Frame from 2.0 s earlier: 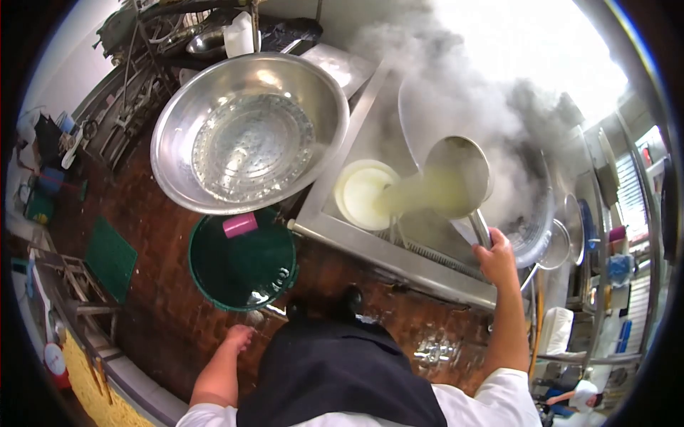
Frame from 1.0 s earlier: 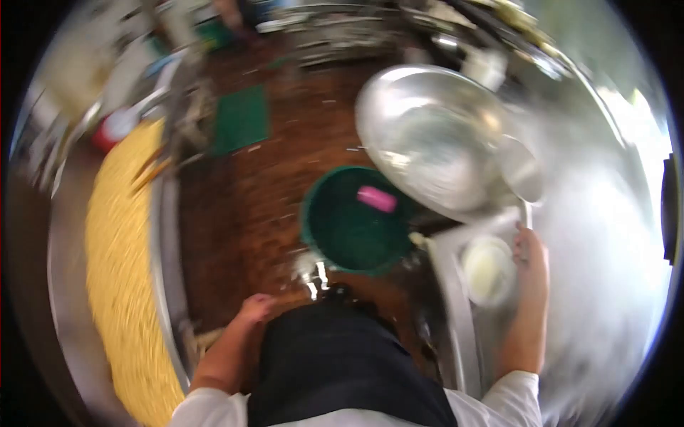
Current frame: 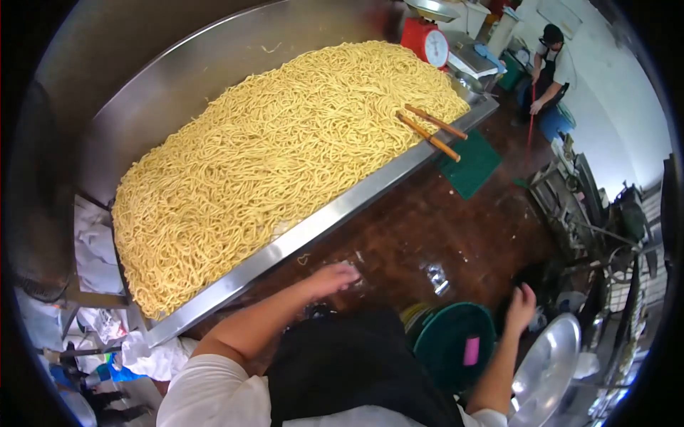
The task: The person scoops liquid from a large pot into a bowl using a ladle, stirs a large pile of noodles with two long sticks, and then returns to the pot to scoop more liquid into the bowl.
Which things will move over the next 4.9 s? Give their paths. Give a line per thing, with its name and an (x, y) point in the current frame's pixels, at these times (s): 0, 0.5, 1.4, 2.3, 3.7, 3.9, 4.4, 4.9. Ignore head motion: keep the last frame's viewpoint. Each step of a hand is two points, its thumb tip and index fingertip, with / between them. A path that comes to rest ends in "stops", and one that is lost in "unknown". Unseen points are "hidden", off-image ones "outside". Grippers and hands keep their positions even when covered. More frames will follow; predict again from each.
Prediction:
long wooden stick: (429, 137) (426, 136) (216, 187) (208, 146) (295, 94) (252, 99) (274, 152) (229, 103)
long wooden stick: (436, 122) (428, 116) (289, 62) (301, 82) (398, 46) (350, 58) (402, 68) (413, 51)
left hand: (357, 273)/(357, 272) (428, 136)/(439, 155) (228, 279)/(220, 278) (189, 183)/(183, 197) (295, 94)/(285, 100) (260, 105)/(250, 114) (255, 172)/(249, 180) (199, 141)/(191, 142)
right hand: (519, 290)/(525, 285) (443, 125)/(450, 131) (293, 61)/(300, 62) (316, 77)/(316, 78) (419, 48)/(420, 50) (360, 59)/(362, 59) (440, 64)/(436, 62) (439, 55)/(439, 53)

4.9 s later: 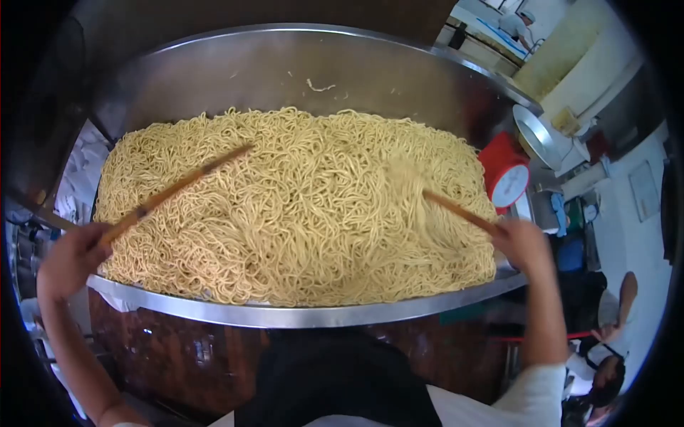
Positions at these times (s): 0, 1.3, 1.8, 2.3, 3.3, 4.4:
long wooden stick: (171, 192) (447, 191) (403, 247) (376, 284) hidden hidden
long wooden stick: (465, 215) (487, 198) (485, 247) (467, 288) hidden hidden
left hand: (112, 251)/(113, 235) (425, 196)/(421, 193) (381, 260)/(371, 258) (367, 299)/(353, 274) outside outside
right hand: (492, 238)/(496, 232) (500, 219)/(503, 215) (504, 267)/(504, 262) (466, 268)/(473, 249) (139, 410)/(133, 404) unknown

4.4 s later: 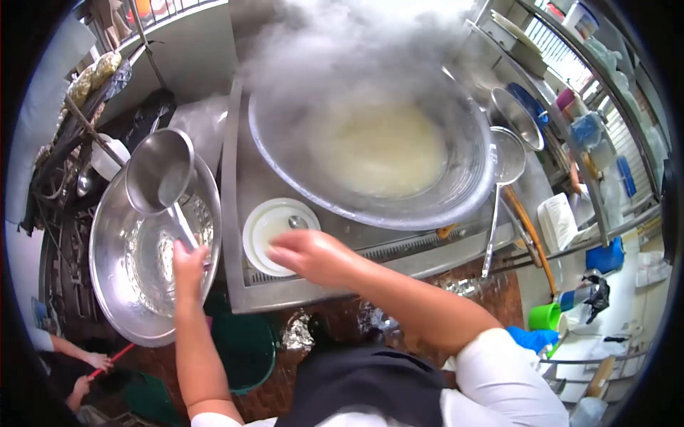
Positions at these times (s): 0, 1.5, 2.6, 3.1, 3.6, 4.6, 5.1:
large steel ladle: (162, 175) (386, 166) (343, 174) (339, 177) (315, 169) (398, 147) (369, 167)
left hand: (205, 243)/(198, 237) (319, 388)/(316, 389) (307, 397)/(307, 398) (307, 397)/(307, 398) (307, 397)/(307, 398) (327, 394)/(326, 395) (317, 400)/(317, 400)
right hand: (274, 254)/(278, 244) (416, 193)/(417, 190) (396, 223)/(399, 216) (392, 226)/(394, 213) (383, 219)/(383, 199) (421, 176)/(423, 172) (409, 203)/(408, 199)

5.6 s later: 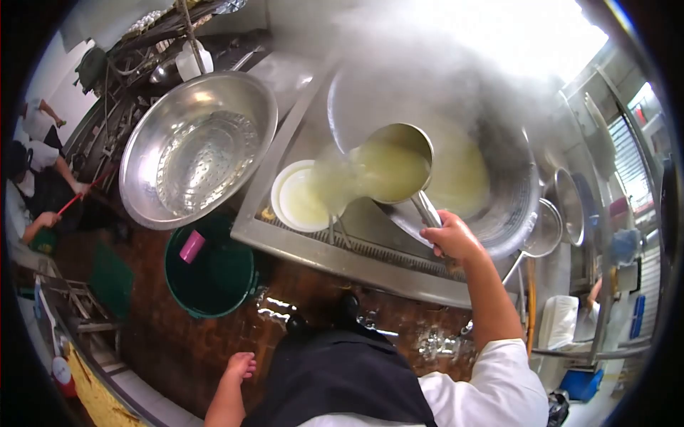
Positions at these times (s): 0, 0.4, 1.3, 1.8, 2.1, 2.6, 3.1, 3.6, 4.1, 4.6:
large steel ladle: (398, 167) (391, 167) (378, 127) (497, 168) (463, 179) (410, 167) (392, 161) (390, 164) (386, 162) (372, 148)
left hand: (252, 352)/(252, 353) (247, 363)/(246, 364) (249, 356)/(249, 357) (262, 344)/(262, 345) (268, 341)/(268, 342) (246, 325)/(246, 327) (244, 325)/(240, 332) (245, 323)/(242, 331) (239, 318)/(236, 323) (237, 305)/(235, 314)
right hand: (423, 232)/(425, 224) (417, 233)/(425, 227) (416, 201)/(423, 184) (495, 200)/(498, 198) (466, 211)/(468, 210) (425, 218)/(426, 217) (398, 231)/(404, 224) (388, 234)/(399, 228) (388, 235)/(404, 222) (385, 226)/(401, 208)

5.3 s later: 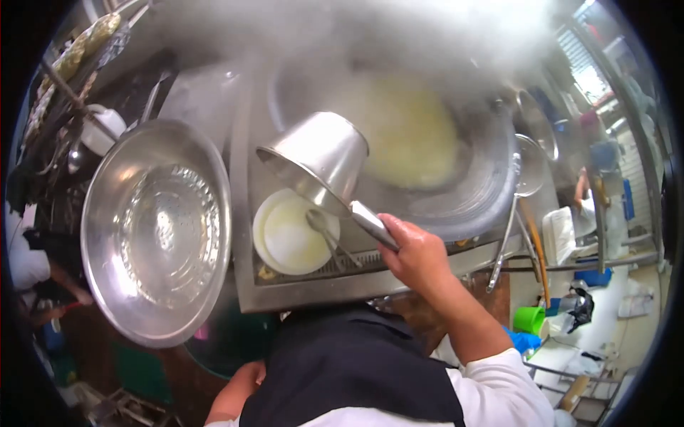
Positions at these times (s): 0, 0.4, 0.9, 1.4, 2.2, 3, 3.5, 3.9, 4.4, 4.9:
large steel ladle: (317, 165) (318, 151) (449, 126) (434, 130) (386, 169) (381, 183) (376, 184) (373, 181) (338, 167) (457, 118)
left hand: (271, 366)/(275, 372) (261, 356)/(264, 364) (275, 354)/(276, 359) (300, 351)/(298, 358) (284, 361)/(284, 367) (277, 365)/(277, 371) (279, 370)/(278, 374) (274, 361)/(274, 368) (275, 360)/(275, 363) (281, 357)/(278, 359)
right hand: (385, 243)/(386, 215) (372, 236)/(379, 209) (451, 172)/(454, 171) (444, 169)/(447, 164) (430, 232)/(423, 221) (419, 263)/(421, 244) (420, 266)/(424, 243) (422, 262)/(425, 236) (409, 241)/(409, 216) (463, 158)/(464, 156)

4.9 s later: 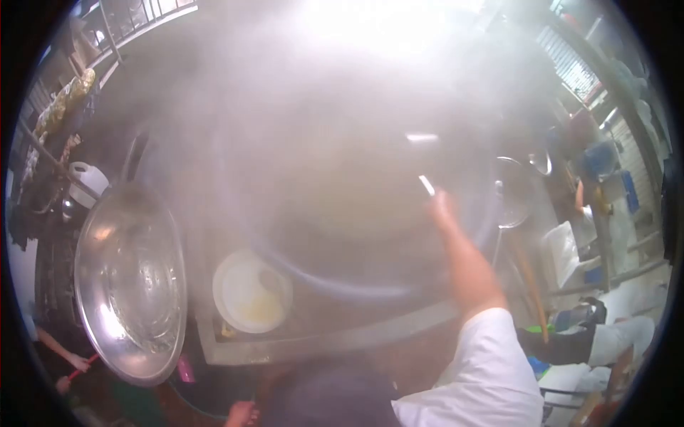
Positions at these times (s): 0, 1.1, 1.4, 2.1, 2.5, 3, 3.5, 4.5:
large steel ladle: (421, 153) (311, 216) (299, 237) (295, 249) (291, 248) (268, 244) (323, 180) (353, 197)
left hand: (254, 403)/(254, 404) (255, 404)/(259, 409) (252, 399)/(255, 404) (249, 399)/(251, 402) (248, 396)/(250, 399) (256, 391)/(259, 396) (263, 409)/(266, 414) (287, 409)/(288, 417)
right hand: (431, 198)/(433, 195) (358, 273)/(359, 264) (353, 310)/(357, 293) (347, 330)/(355, 311) (346, 329)/(354, 306) (342, 321)/(342, 296) (370, 245)/(373, 226) (380, 233)/(382, 225)

